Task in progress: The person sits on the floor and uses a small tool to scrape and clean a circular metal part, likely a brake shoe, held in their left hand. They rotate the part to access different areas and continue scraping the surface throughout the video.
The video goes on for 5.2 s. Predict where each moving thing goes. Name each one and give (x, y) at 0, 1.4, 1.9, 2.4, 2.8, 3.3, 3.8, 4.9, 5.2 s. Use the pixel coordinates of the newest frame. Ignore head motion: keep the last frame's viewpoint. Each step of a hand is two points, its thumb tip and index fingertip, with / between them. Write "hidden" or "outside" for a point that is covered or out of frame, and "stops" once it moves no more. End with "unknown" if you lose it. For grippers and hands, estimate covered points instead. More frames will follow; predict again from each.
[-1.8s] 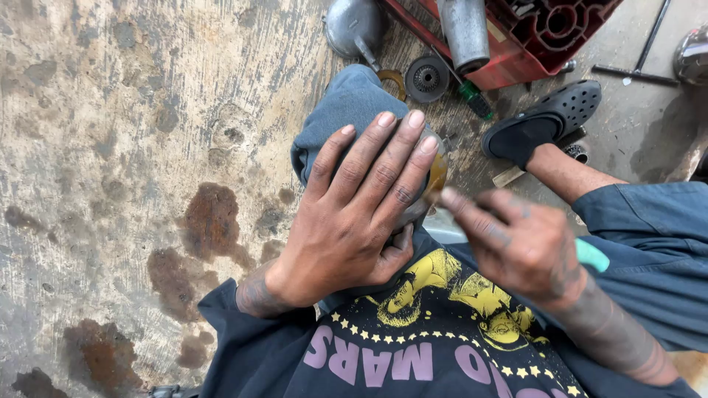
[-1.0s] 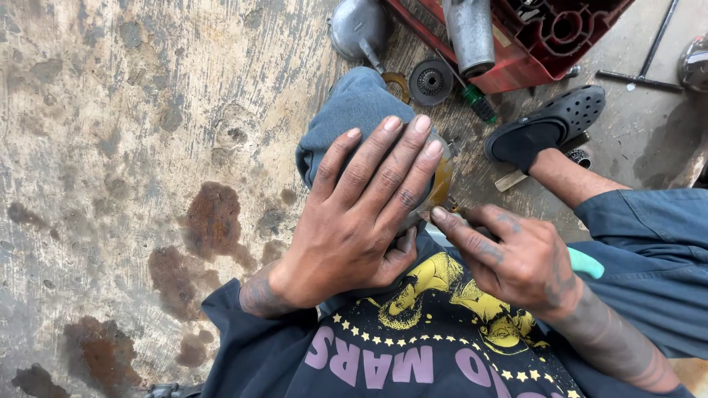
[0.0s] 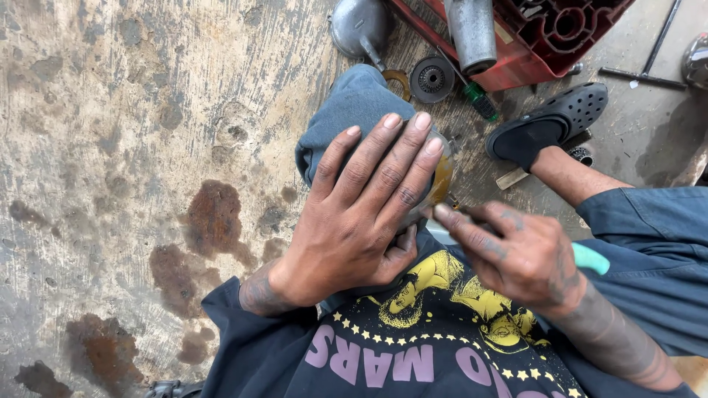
right hand: (460, 236)/(440, 210) (464, 229)/(444, 209) (464, 221)/(447, 200) (461, 218)/(451, 196) (463, 231)/(446, 208) (465, 226)/(446, 205) (467, 216)/(455, 193) (460, 230)/(448, 204) (458, 240)/(443, 217)

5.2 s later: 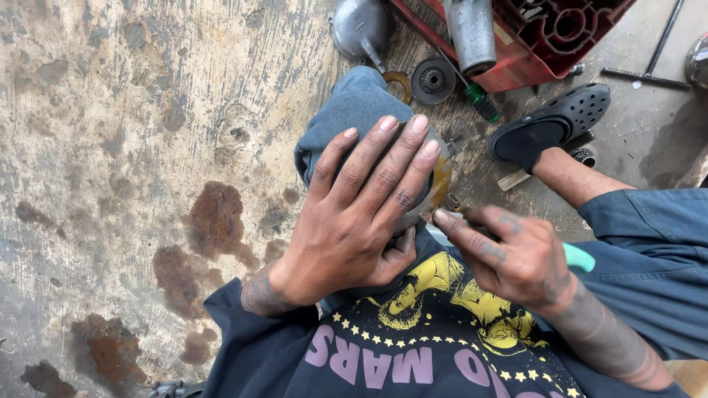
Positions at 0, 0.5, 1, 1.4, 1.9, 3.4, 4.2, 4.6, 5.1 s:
scraper knife with teal handle: (510, 240) (510, 240) (513, 236) (518, 227) (517, 228) (518, 230) (517, 229) stops
right hand: (456, 241)/(441, 218) (454, 241)/(441, 218) (461, 231)/(447, 212) (467, 215)/(459, 192) (466, 221)/(456, 198) (464, 217)/(455, 200) (465, 220)/(457, 195) (464, 228)/(450, 207) (467, 221)/(456, 201)

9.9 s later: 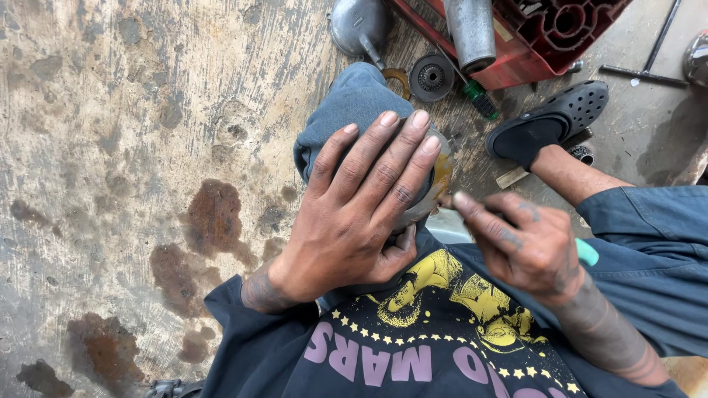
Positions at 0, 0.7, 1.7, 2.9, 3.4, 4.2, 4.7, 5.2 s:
right hand: (467, 221)/(457, 200) (470, 212)/(462, 189) (461, 229)/(446, 211) (466, 225)/(451, 205) (470, 215)/(461, 189) (466, 224)/(450, 202) (465, 231)/(447, 209) (466, 221)/(455, 200)

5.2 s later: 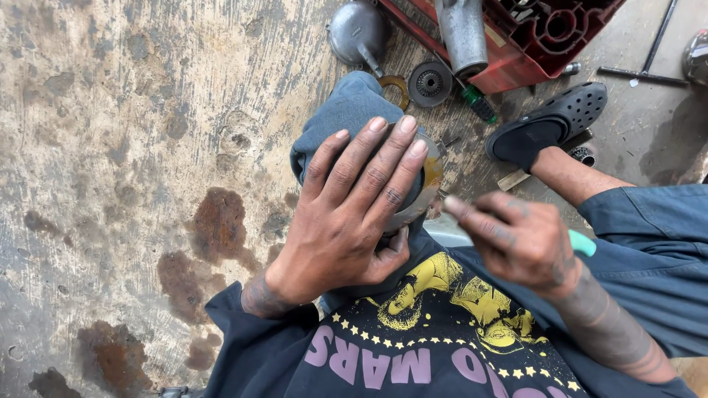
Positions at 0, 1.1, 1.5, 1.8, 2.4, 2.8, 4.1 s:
scraper knife with teal handle: (513, 227) (512, 224) (517, 222) (518, 221) (515, 226) (518, 222) (524, 215)
right hand: (461, 223)/(448, 202) (468, 221)/(451, 205) (470, 217)/(455, 197) (470, 215)/(456, 196) (468, 218)/(454, 199) (467, 216)/(453, 200) (474, 212)/(459, 189)

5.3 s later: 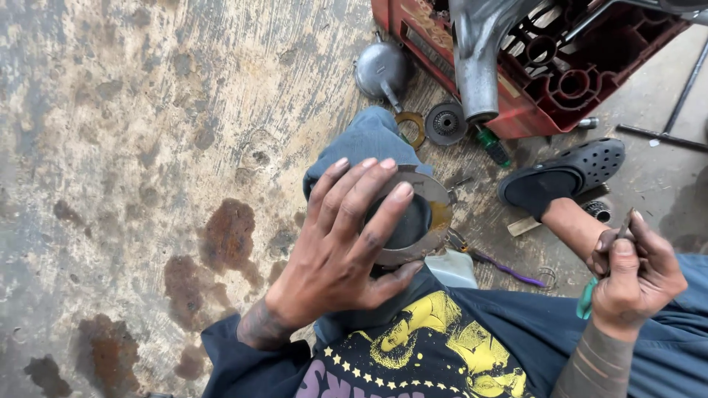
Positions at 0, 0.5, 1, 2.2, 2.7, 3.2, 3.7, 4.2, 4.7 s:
metal ring plate with yellow residue: (404, 216) (419, 214) (637, 178) (646, 49) (617, 116) (562, 133) (570, 144) (590, 164) (577, 180)
scraper knife with teal handle: (604, 265) (508, 273) (664, 256) outside outside outside outside outside outside
left hand: (424, 265)/(407, 193) (444, 253)/(453, 184) (609, 247)/outside (609, 79)/(660, 36) (581, 150)/(623, 118) (540, 170)/(579, 139) (550, 213)/(595, 157) (532, 243)/(519, 205) (559, 226)/(522, 200)
right hand: (623, 239)/(632, 217) (507, 277)/(532, 217) (656, 218)/(703, 128) (664, 138)/outside (689, 142)/outside (682, 165)/outside (701, 154)/outside outside outside

